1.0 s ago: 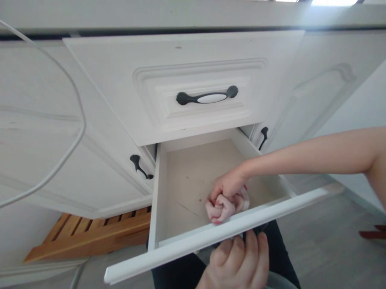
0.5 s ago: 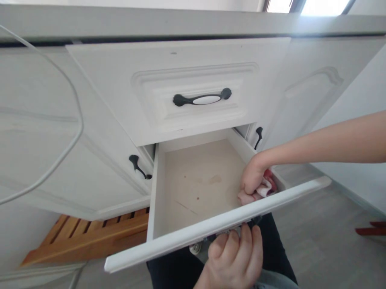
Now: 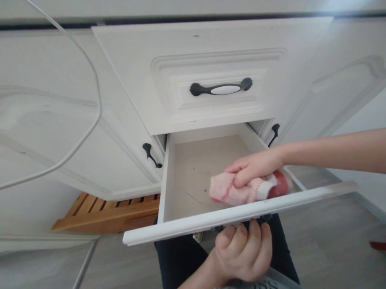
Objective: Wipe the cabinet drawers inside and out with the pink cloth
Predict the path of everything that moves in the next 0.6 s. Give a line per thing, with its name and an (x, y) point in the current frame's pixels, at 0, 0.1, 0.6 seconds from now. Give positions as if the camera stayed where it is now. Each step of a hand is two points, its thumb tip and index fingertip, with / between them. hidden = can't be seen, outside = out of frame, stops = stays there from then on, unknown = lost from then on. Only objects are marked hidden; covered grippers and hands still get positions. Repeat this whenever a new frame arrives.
pink cloth: (241, 190) (192, 191) (196, 205)
white drawer with black handle: (220, 189) (221, 187) (217, 181)
right hand: (226, 187)/(216, 188) (199, 194)/(182, 188) (213, 221)/(191, 213)

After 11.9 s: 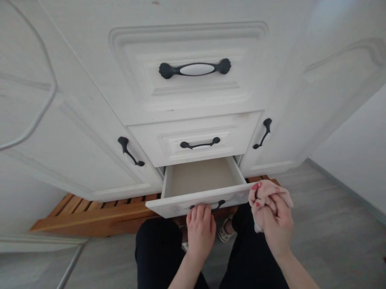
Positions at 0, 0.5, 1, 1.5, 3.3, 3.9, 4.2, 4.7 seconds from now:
pink cloth: (266, 199) (245, 217) (231, 220) (175, 179) (201, 165) (218, 166) (237, 203) (188, 177)
white drawer with black handle: (202, 191) (204, 202) (203, 211) (200, 212) (204, 207) (205, 208) stops
left hand: (210, 216)/(213, 209) (216, 240)/(219, 231) (220, 256)/(221, 242) (216, 255)/(221, 243) (215, 253)/(222, 241) (215, 256)/(222, 243) (215, 254)/(223, 241) (215, 248)/(223, 242)
right hand: (264, 204)/(265, 193) (239, 230)/(236, 218) (223, 212)/(211, 202) (163, 165)/(164, 168) (206, 166)/(197, 165) (218, 167)/(216, 163) (231, 201)/(231, 201) (188, 168)/(184, 167)

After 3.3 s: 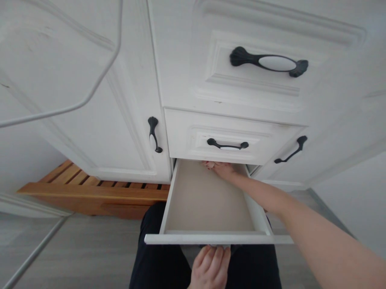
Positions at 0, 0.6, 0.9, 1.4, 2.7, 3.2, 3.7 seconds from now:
pink cloth: (210, 165) (228, 171) (244, 213) (198, 175) hidden (192, 216) hidden
right hand: (216, 168)/(206, 164) (228, 172)/(226, 168) (238, 210)/(237, 210) (200, 166)/(195, 163) unknown

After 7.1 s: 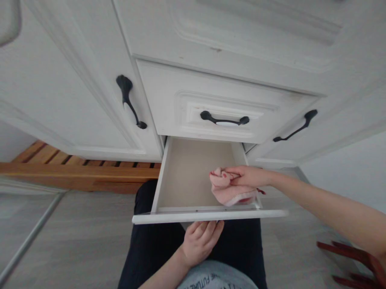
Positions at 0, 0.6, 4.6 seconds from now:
pink cloth: (230, 189) hidden (204, 209)

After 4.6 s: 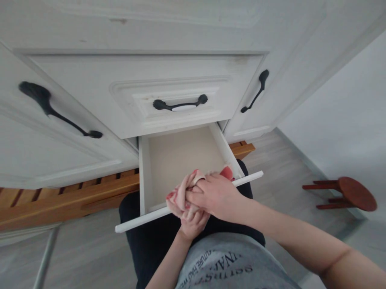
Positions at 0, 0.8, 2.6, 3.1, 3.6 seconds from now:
pink cloth: (187, 195) (259, 169) (148, 206) (137, 201) (191, 163)
white drawer with black handle: (188, 173) (188, 175) (195, 160) (195, 157) (191, 154)
left hand: (206, 208)/(212, 206) (204, 207)/(211, 203) (204, 193)/(206, 186) (204, 193)/(206, 186) (200, 189)/(202, 183)
right hand: (187, 204)/(179, 199) (251, 178)/(253, 170) (136, 223)/(133, 208) (140, 217)/(130, 214) (196, 173)/(188, 166)

